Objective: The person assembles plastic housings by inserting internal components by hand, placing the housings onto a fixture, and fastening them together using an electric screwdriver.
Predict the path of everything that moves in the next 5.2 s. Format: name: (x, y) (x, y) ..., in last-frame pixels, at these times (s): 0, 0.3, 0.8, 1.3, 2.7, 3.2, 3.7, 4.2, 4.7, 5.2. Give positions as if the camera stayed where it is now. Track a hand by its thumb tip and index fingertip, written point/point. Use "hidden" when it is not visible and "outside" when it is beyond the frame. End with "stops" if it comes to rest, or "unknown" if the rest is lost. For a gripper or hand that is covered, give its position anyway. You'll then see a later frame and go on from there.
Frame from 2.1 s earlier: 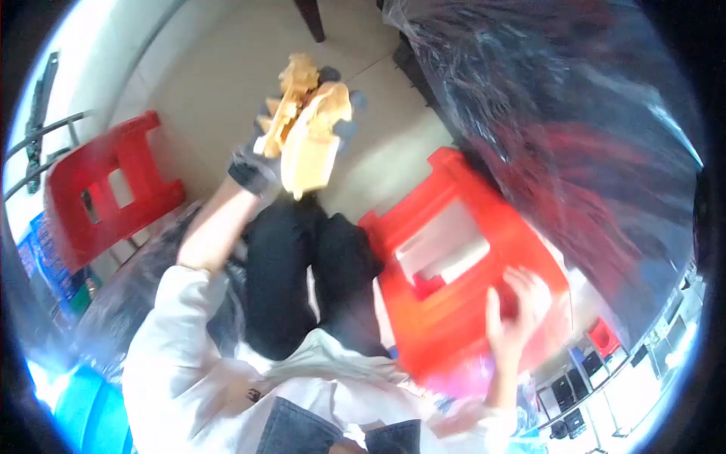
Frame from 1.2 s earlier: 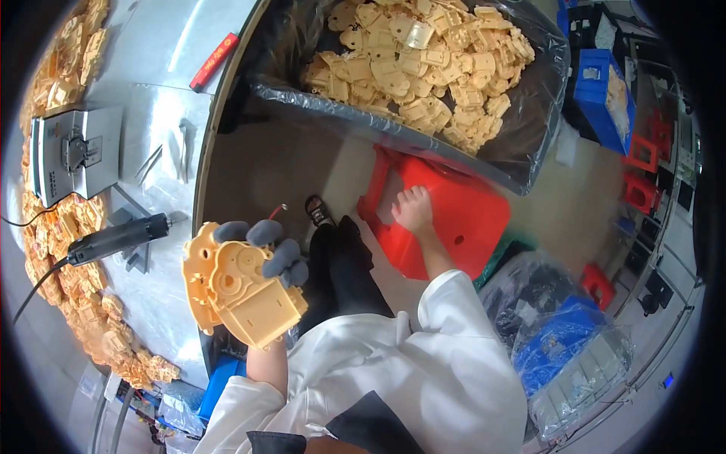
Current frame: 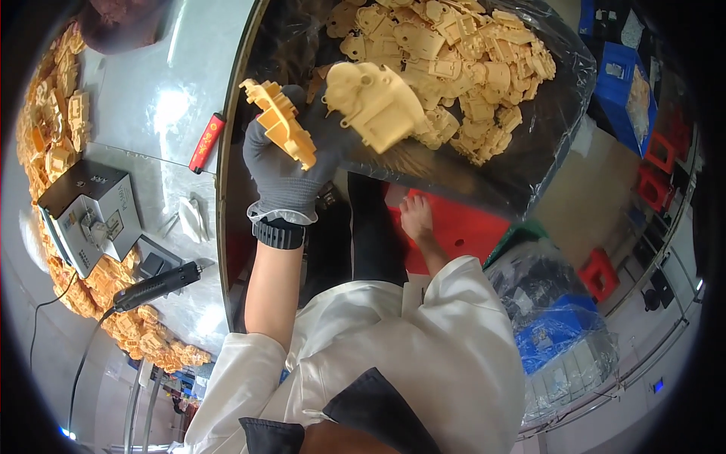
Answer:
red plastic stool: (451, 229) (452, 230) (450, 216) (419, 201) hidden hidden hidden hidden hidden hidden
open yellow housing half with red wire: (279, 123) (283, 136) (267, 201) (227, 304) (65, 307) (50, 338) (69, 376) (74, 388) (73, 386) (73, 374)
left hand: (262, 119)/(299, 85) (263, 133)/(304, 97) (260, 221)/(255, 178) (229, 319)/(197, 262) (78, 311)/(31, 266) (60, 345)/(24, 302) (65, 388)/(35, 304) (73, 397)/(40, 328) (67, 394)/(38, 314) (73, 383)/(38, 311)
right hand: (404, 212)/(405, 204) (405, 210)/(405, 204) (386, 213)/(388, 205) (369, 218)/(367, 213) (371, 177)/(372, 174) (306, 183)/(309, 178) (72, 340)/(57, 327) (79, 390)/(62, 396) (85, 384)/(73, 380) (80, 375)/(72, 368)

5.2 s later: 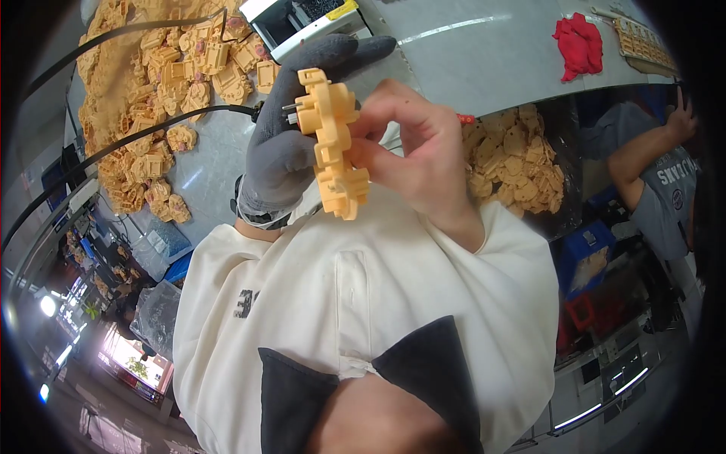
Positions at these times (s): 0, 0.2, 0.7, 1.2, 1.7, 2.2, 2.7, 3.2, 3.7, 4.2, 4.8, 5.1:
open yellow housing half with red wire: (331, 142) (323, 141) (317, 122) (369, 117) (346, 129) (387, 172) (376, 181) (342, 185) (293, 224) (224, 296) (215, 277) (208, 277)
thin metal pin: hidden hidden hidden (319, 110) (315, 124) (340, 177) hidden hidden hidden hidden (223, 278) (215, 278)
left hand: (325, 150)/(342, 40) (315, 146)/(339, 46) (292, 150)/(312, 28) (347, 138)/(311, 17) (327, 143)/(308, 42) (338, 203)/(369, 86) (339, 202)/(363, 89) (328, 229)/(307, 108) (282, 275)/(250, 183) (257, 309)/(205, 259) (213, 290)/(197, 239) (205, 288)/(189, 240)
right hand: (345, 154)/(344, 137) (352, 149)/(346, 138) (458, 139)/(460, 132) (505, 118)/(509, 107) (421, 124)/(423, 117) (399, 123)/(400, 116) (357, 139)/(362, 121) (325, 163)/(332, 134) (304, 169)/(296, 147) (258, 309)/(256, 325) (241, 280)/(229, 289) (231, 280)/(221, 290)

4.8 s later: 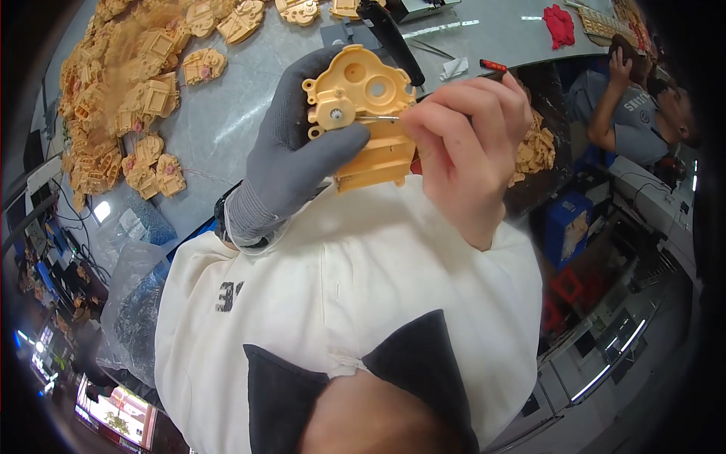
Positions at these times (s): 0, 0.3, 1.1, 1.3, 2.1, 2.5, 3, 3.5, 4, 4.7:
open yellow housing half with red wire: (363, 117) (346, 118) (340, 126) (342, 126) (339, 123) (330, 119) (329, 119) (330, 120) (351, 134) (350, 91)
thin metal pin: (379, 118) (363, 119) (354, 130) (355, 132) (345, 123) (342, 122) (341, 124) (345, 128) (366, 142) (350, 84)
left hand: (364, 134)/(341, 56) (343, 132)/(325, 53) (321, 144)/(322, 61) (324, 144)/(325, 62) (322, 136)/(325, 65) (314, 132)/(316, 63) (329, 129)/(320, 65) (331, 134)/(315, 63) (351, 150)/(343, 71) (318, 70)/(347, 57)
right hand: (414, 120)/(417, 115) (400, 117)/(402, 116) (375, 139)/(406, 117) (371, 145)/(407, 125) (387, 128)/(390, 128) (380, 121)/(382, 120) (376, 120)/(373, 121) (359, 136)/(391, 93) (394, 158)/(429, 127) (415, 123)/(424, 110)

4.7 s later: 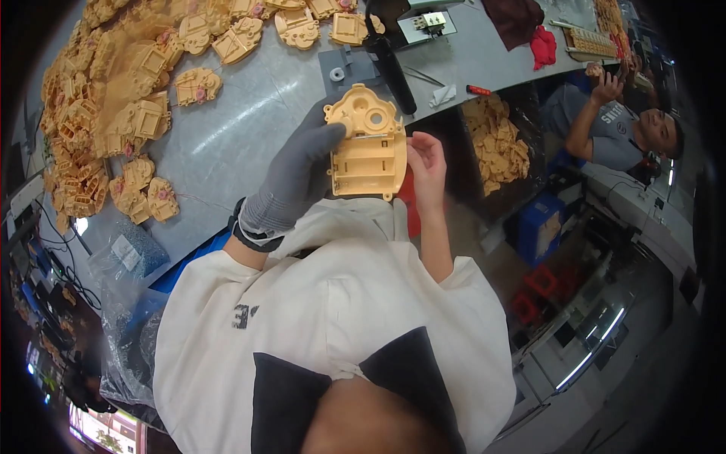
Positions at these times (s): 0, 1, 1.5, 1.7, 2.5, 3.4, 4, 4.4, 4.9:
open yellow housing half with red wire: (366, 142) (492, 42) stops
black electric screwdriver: (389, 73) (389, 73) (389, 73) (389, 73) (392, 41) (456, 78) (456, 64) (460, 68) (458, 62)
closed yellow housing with pink gear: (162, 199) (162, 199) (162, 199) (162, 199) (162, 199) (232, 125) (346, 74) (370, 73) (369, 68)
left hand: (342, 125)/(361, 103) (496, 41)/(472, 24) (277, 131)/(266, 121) (263, 122)/(246, 122) (270, 110)/(247, 110) (260, 130)/(221, 126) (349, 92)/(338, 64) (357, 82)/(384, 47) (356, 95)/(372, 52)
right hand: (408, 153)/(416, 140) (442, 171)/(442, 168) (465, 130)/(464, 127) (488, 121)/(485, 121) (382, 70)/(385, 50) (439, 63)/(457, 54) (438, 54)/(455, 42) (445, 55)/(464, 46) (441, 49)/(459, 41)

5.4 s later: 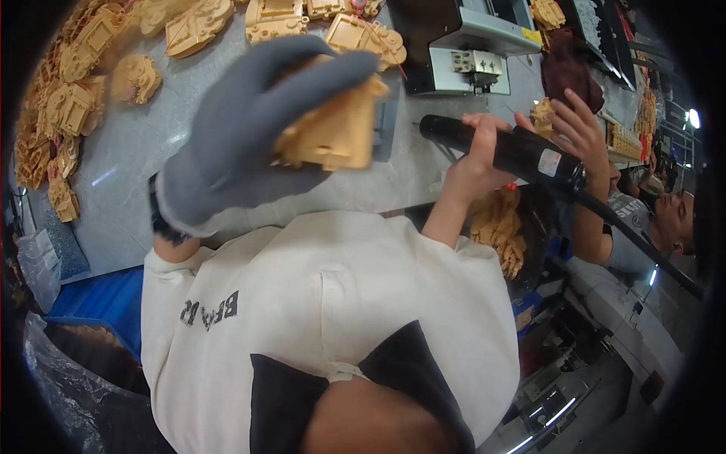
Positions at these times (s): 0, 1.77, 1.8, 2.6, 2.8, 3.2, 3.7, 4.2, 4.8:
black electric screwdriver: (506, 150) (568, 186) (560, 201) (505, 155) (487, 129) (500, 151) (505, 169) (508, 178) (510, 199)
closed yellow housing with pink gear: (335, 123) (358, 112) stops
left hand: (311, 153)/(368, 74) (335, 152)/(336, 89) (338, 150)/(336, 87) (341, 151)/(340, 92) (340, 151)/(340, 91) (350, 163)/(338, 96) (365, 170)/(359, 145) (364, 172)/(361, 154) (363, 174)/(359, 160)
right hand: (483, 115)/(515, 109) (548, 134)/(588, 109) (542, 160)/(589, 126) (429, 123)/(494, 85) (431, 109)/(488, 71) (510, 156)/(565, 83) (537, 183)/(589, 101) (547, 198)/(594, 121) (548, 222)/(604, 149)

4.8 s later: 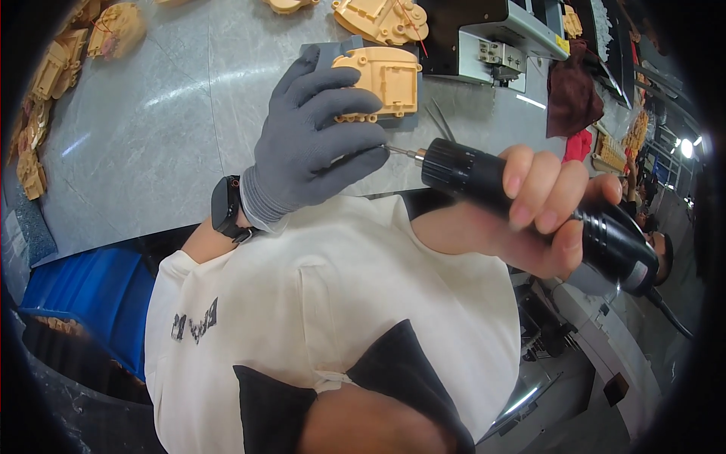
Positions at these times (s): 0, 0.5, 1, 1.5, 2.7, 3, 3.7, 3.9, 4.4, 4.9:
black electric screwdriver: (541, 207) (542, 204) (550, 189) (537, 162) (602, 181) (595, 138) (599, 162) (603, 132) (607, 109) (538, 194)
left hand: (375, 153)/(375, 137) (377, 152)/(389, 103) (360, 121)/(375, 62) (360, 123)/(369, 63) (341, 128)/(351, 55) (340, 130)/(343, 58) (341, 125)/(343, 55) (341, 126)/(344, 56) (344, 132)/(349, 57) (349, 123)/(353, 44)
right hand: (574, 236)/(634, 181) (566, 223)/(628, 172) (521, 151)/(589, 119) (497, 127)/(566, 107) (596, 143)/(627, 138) (580, 98)/(610, 107) (602, 131)/(624, 139) (596, 94)/(616, 94) (577, 69)/(603, 68) (475, 165)/(571, 97)

